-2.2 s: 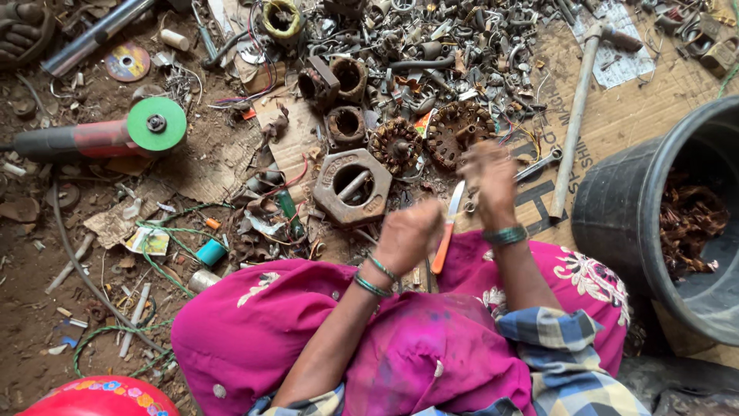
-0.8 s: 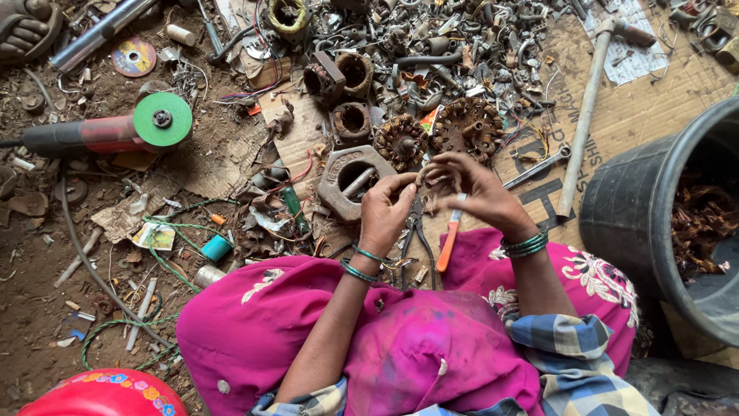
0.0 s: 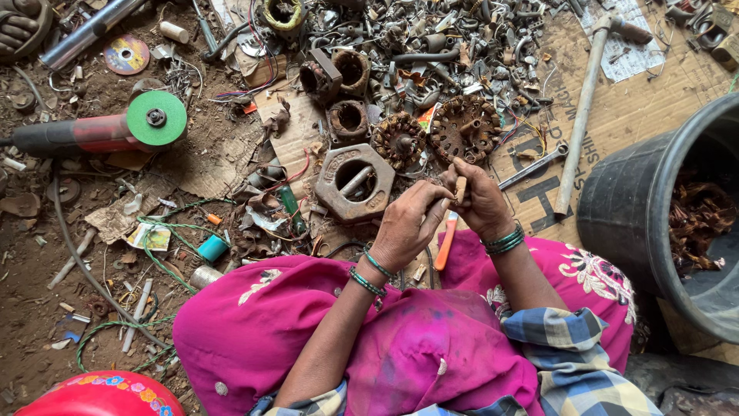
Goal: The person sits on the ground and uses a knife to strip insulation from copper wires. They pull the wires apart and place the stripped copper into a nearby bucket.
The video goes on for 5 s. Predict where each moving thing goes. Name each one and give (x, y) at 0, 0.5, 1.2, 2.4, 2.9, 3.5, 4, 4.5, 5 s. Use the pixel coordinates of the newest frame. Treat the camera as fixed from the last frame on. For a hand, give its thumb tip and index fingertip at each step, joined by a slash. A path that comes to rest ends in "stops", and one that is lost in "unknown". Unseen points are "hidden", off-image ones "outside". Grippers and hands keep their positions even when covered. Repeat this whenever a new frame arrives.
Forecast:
curved wrapped copper wire bundle: (460, 188) (454, 198) (437, 183) (399, 182) (402, 182) (405, 189) (413, 191) (414, 183) (421, 179)
left hand: (446, 203)/(447, 195) (447, 209)/(448, 200) (424, 186)/(423, 174) (388, 168)/(387, 165) (384, 167)/(387, 161) (395, 176)/(406, 183) (402, 180)/(414, 182) (394, 175)/(406, 174) (409, 180)/(415, 168)
right hand: (462, 158)/(455, 180) (462, 164)/(452, 199) (454, 180)/(449, 189) (402, 205)/(410, 194) (415, 198)/(411, 181) (423, 184)/(411, 181) (430, 176)/(425, 174) (444, 171)/(441, 172) (450, 158)/(445, 156)

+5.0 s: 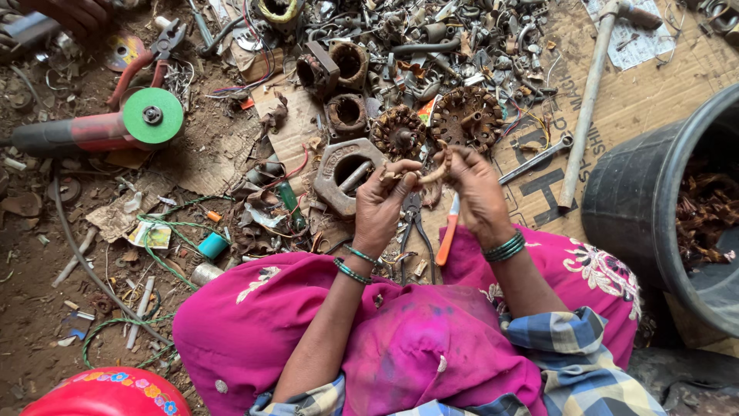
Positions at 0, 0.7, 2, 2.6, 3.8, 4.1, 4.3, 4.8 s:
curved wrapped copper wire bundle: (425, 176) (432, 161) (406, 181) (418, 171) (424, 174) (420, 177) (415, 177) (411, 168)
left hand: (413, 177)/(419, 164) (408, 177)/(413, 147) (396, 174)/(409, 190) (414, 173)/(419, 169) (415, 175)/(405, 173) (413, 173)/(398, 187) (409, 173)/(398, 190) (400, 168)/(403, 174)
right hand: (455, 155)/(449, 152) (456, 159)/(445, 148) (410, 191)/(418, 191) (437, 169)/(424, 172) (424, 185)/(416, 176) (418, 185)/(410, 180) (417, 184)/(411, 178) (422, 183)/(414, 171)

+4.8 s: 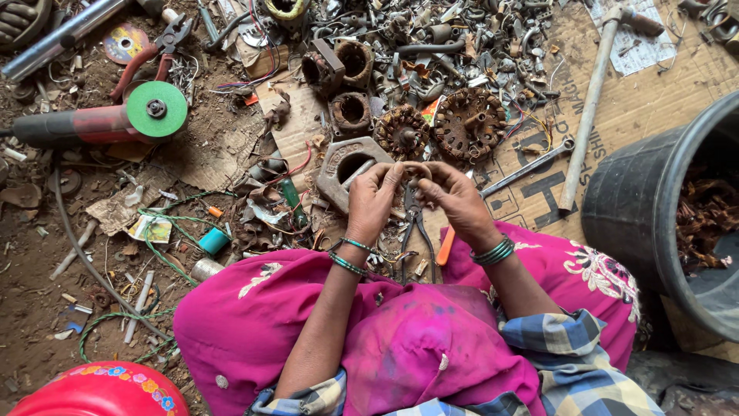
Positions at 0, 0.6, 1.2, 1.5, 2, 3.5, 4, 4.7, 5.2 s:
curved wrapped copper wire bundle: (412, 166) (416, 161) (335, 155) (344, 166) (347, 176) (359, 211) (360, 210) (358, 218) (355, 217)
steel ring wrench: (523, 171) (523, 171) (523, 171) (523, 171) (523, 171) (372, 216) (529, 240) (407, 226) (405, 211)
left hand: (401, 166)/(404, 173) (398, 163)/(404, 163) (327, 162)/(324, 163) (324, 176)/(318, 169) (331, 181)/(326, 180) (359, 227)/(354, 237) stops
right hand: (423, 181)/(415, 170) (428, 176)/(419, 161) (535, 183)/(539, 176) (568, 187)/(581, 178) (516, 182)/(534, 184) (405, 248)/(401, 238) (409, 256)/(407, 250) (408, 242)/(400, 250) (408, 236)/(417, 224)

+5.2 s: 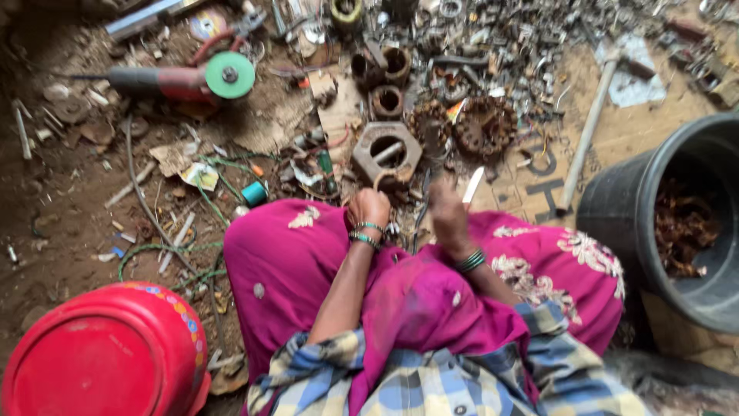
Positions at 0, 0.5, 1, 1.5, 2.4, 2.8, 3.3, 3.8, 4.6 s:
steel ring wrench: (432, 165) (433, 147) (433, 129) hidden hidden (392, 174) (391, 170) (389, 167) (519, 170)
left hand: (385, 186)/(379, 193) (382, 181)/(377, 192) (384, 182)/(378, 192) (381, 180)/(377, 190) (377, 179)/(371, 185) (378, 182)/(372, 188) (377, 179)/(370, 184) stops
right hand: (434, 185)/(441, 178) (444, 181)/(445, 171) (439, 182)/(433, 196) (451, 190)/(447, 185) (448, 185)/(442, 190) (409, 196)/(411, 194) (412, 194)/(409, 197) (411, 201)/(413, 200) (464, 186)/(449, 188)

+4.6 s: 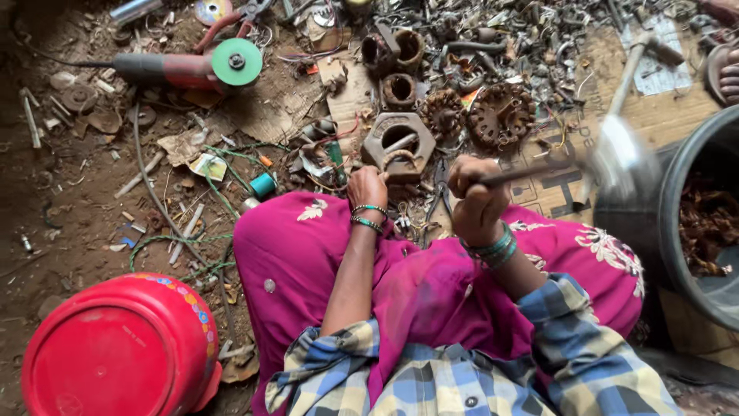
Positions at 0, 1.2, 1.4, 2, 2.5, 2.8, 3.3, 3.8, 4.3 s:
curved wrapped copper wire bundle: (396, 156) (393, 149) (387, 148) (405, 149) (390, 170) (390, 159) (389, 160) (388, 159) (386, 167)
steel ring wrench: (537, 169) (390, 166) (412, 141) (435, 152) (436, 141) (473, 179) (507, 200) (475, 198) (403, 159)
left hand: (385, 171)/(377, 176) (382, 172)/(377, 176) (387, 175)/(376, 180) (389, 153)/(389, 150) (375, 154)/(372, 157) (374, 155)/(371, 159) (375, 158)/(372, 172) (376, 159)/(374, 172) (375, 163)/(365, 154)
right hand: (480, 183)/(464, 184) (410, 193)/(415, 200) (430, 192)/(426, 195) (447, 186)/(437, 199) (447, 188)/(440, 195) (452, 206)/(465, 190) (460, 193)/(451, 191) (451, 193)/(445, 193) (419, 198)/(424, 199)

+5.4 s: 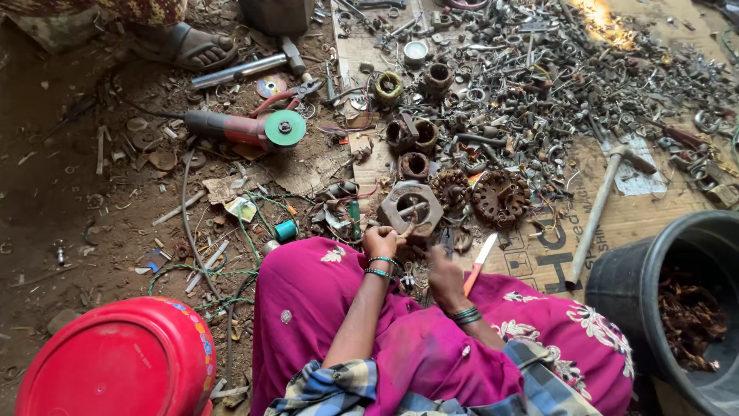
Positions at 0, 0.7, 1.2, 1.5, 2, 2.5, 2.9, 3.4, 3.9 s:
curved wrapped copper wire bundle: (406, 230) (405, 221) (405, 220) (408, 221) (409, 225) (409, 224) (410, 221) (427, 230) (469, 230)
steel ring wrench: (446, 236) (467, 204) (476, 215) (430, 231) (416, 239) (434, 218) (481, 229) (534, 242) (523, 231)
left hand: (396, 230)/(395, 230) (396, 225)/(393, 227) (398, 226)/(398, 227) (400, 229)/(400, 229) (401, 231)/(400, 232) (403, 229)/(400, 230) (403, 232)/(401, 233) (435, 230)/(432, 227) (461, 227)/(460, 225)
right hand: (432, 254)/(434, 255) (454, 245)/(449, 247) (456, 248)/(448, 248) (433, 251)/(432, 250) (426, 252)/(427, 259) (439, 253)/(436, 253) (431, 257)/(428, 251) (516, 262)/(510, 265) (500, 225)/(497, 214)

